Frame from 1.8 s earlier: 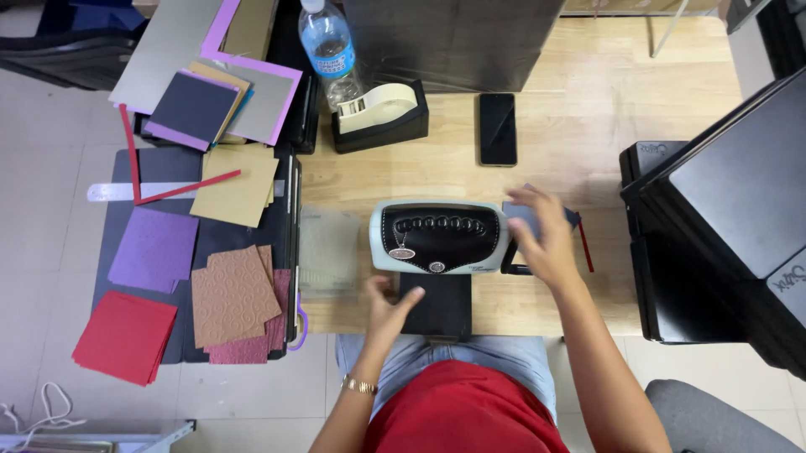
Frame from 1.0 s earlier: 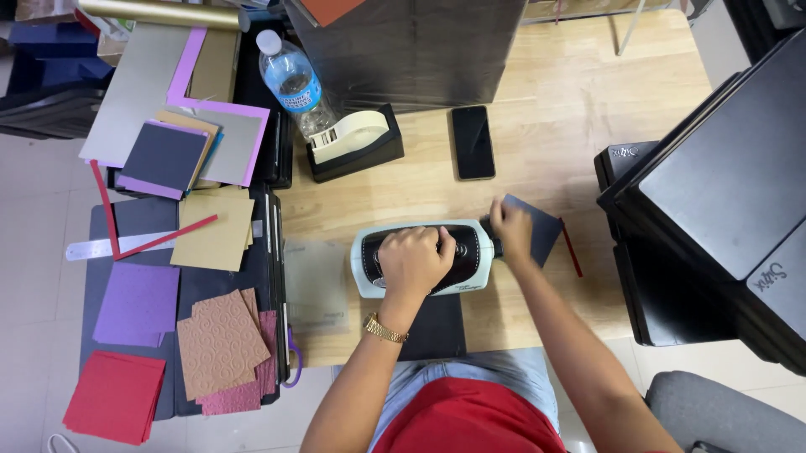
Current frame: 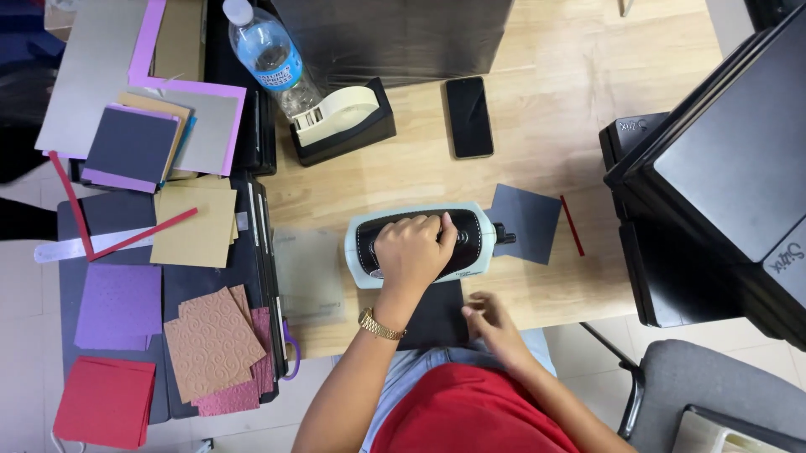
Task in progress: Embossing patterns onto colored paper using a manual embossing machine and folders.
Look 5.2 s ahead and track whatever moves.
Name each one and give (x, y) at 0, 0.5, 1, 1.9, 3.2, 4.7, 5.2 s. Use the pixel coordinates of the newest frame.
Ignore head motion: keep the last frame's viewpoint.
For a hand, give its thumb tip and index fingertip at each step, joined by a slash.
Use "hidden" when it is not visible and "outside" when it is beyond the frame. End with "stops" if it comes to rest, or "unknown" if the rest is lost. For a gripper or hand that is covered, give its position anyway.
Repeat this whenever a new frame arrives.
black embossing plates: (435, 313) (433, 305) (434, 307) (436, 309) (435, 305) (433, 297) (427, 298)
right hand: (466, 309)/(471, 298) (447, 313)/(444, 298) (494, 269)/(498, 276) (500, 204)/(504, 225) (503, 160)/(505, 183) (506, 156)/(505, 178) (551, 227)/(543, 253)

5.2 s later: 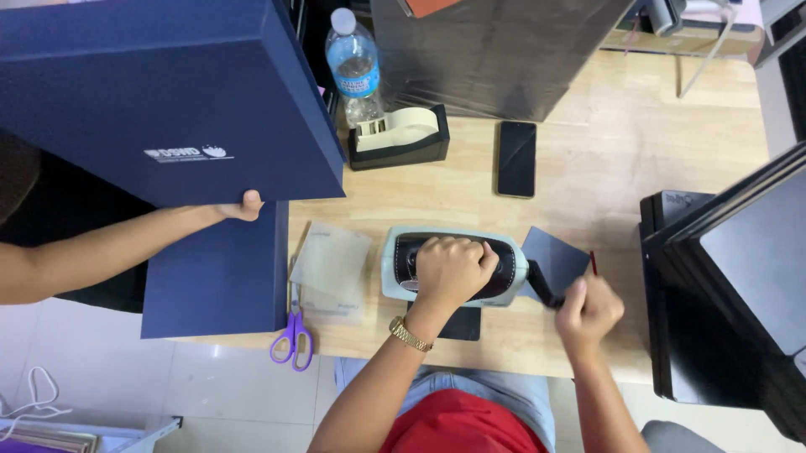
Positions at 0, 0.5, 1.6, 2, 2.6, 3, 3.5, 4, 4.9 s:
black embossing plates: (451, 321) (449, 318) (444, 294) (448, 275) (451, 236) (451, 229) (452, 225) stops
right hand: (583, 279)/(569, 304) (536, 288)/(530, 307) (583, 220)/(565, 247) (553, 314)/(544, 340) (539, 303)/(534, 326) (553, 208)/(547, 236) (597, 271)/(572, 284) (544, 306)/(539, 329) (571, 312)/(562, 341)

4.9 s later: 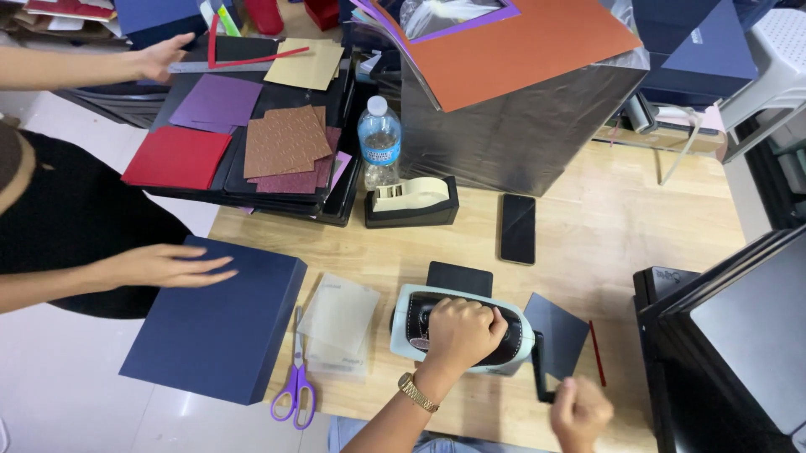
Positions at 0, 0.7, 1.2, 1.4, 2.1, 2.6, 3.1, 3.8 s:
black embossing plates: (460, 282) (460, 279) (460, 278) (459, 276) (458, 276) (460, 275) (461, 271) (460, 264)
right hand: (574, 379)/(565, 410) (539, 359)/(541, 389) (552, 279)/(546, 306) (535, 350)/(536, 371) (546, 286)/(539, 305) (596, 313)/(574, 331) (569, 378)/(556, 404) (601, 357)/(593, 379)

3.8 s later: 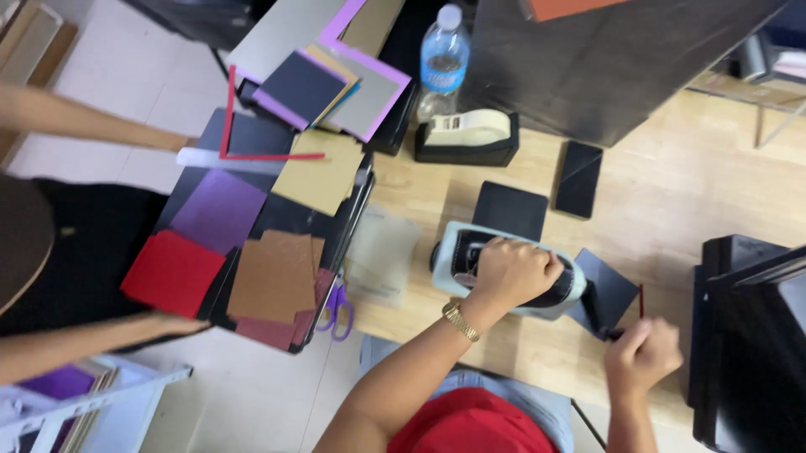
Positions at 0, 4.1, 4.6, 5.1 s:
stack of purple paper squares: (219, 210) (177, 302) (166, 308) (144, 328)
stack of red paper squares: (174, 273) (174, 273) (174, 273) (168, 297)
left hand: (551, 251)/(538, 267) (195, 279)/(138, 261) (156, 290)/(120, 316) (149, 307)/(131, 312)

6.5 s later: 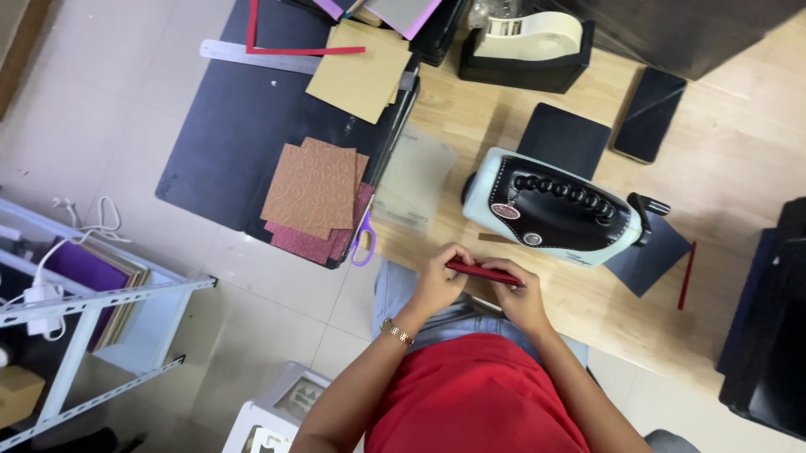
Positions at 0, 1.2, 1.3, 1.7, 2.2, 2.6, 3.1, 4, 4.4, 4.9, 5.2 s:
stack of purple paper squares: (484, 271) (450, 239) (458, 262) (471, 261) (475, 266) hidden hidden hidden hidden hidden hidden
stack of red paper squares: (484, 272) hidden hidden (473, 258) (476, 265) hidden hidden hidden (505, 246) (492, 265) (496, 269)
stack of brown and maroon embossed papers: (314, 191) (413, 223) (438, 232) (472, 263) (475, 268) (503, 266) (526, 273) (539, 250) (510, 250) (494, 266) (497, 272)
stack of gold paper squares: (359, 70) (359, 70) (359, 70) (359, 70) (359, 70) (359, 70) (374, 66) (423, 159) (488, 259) (492, 270) (494, 276)
left hand: (469, 271)/(470, 263) (425, 245)/(361, 214) (437, 258)/(389, 219) (461, 264)/(449, 240) (465, 268)/(453, 253) (397, 132)/(358, 97) (388, 79)/(333, 48) (403, 148)/(401, 128) (477, 263)/(460, 230) (480, 267)/(470, 252) (475, 272)/(468, 257)
right hand: (483, 274)/(480, 268) (427, 242)/(426, 223) (435, 255)/(439, 235) (474, 272)/(486, 248) (478, 272)/(480, 263) (502, 279)/(508, 264) (521, 288)/(530, 266) (526, 269)/(542, 248) (523, 268)/(528, 243) (494, 274)/(513, 265) (499, 279)/(528, 263)

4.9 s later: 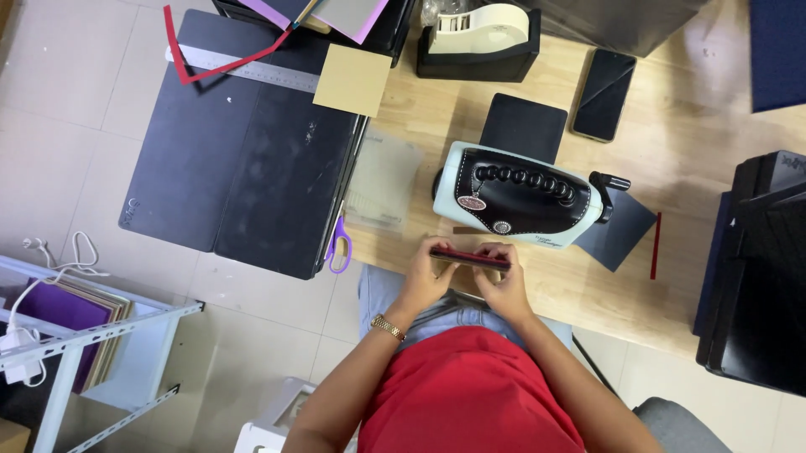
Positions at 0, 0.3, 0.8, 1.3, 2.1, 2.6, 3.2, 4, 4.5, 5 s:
light blue hand-crank embossing machine: (518, 194) (518, 194) (518, 194) (518, 194) (511, 197) (513, 198) (508, 200) (517, 201) (511, 188) (512, 168)
black embossing plates: (523, 130) (523, 130) (523, 130) (523, 130) (519, 130) (523, 130) (523, 129) (536, 127) (698, 168) (642, 249)
stack of gold paper squares: (470, 262) (472, 268) (463, 267) (255, 183) stops
left hand: (458, 260)/(447, 246) (455, 266)/(446, 251) (454, 264)/(460, 254) (257, 204)/(226, 175) (564, 177)/(536, 191) (560, 175)/(541, 189) (557, 175)/(537, 192) (577, 219)/(532, 209) (572, 194)/(528, 176) (563, 169)/(537, 148)
right hand: (474, 266)/(491, 255) (477, 270)/(502, 251) (487, 272)/(488, 255) (640, 252)/(681, 242) (586, 224)/(584, 216) (617, 169)/(610, 178) (638, 164)/(624, 180) (546, 148)/(552, 128) (704, 198)/(717, 165) (659, 291)/(669, 263)

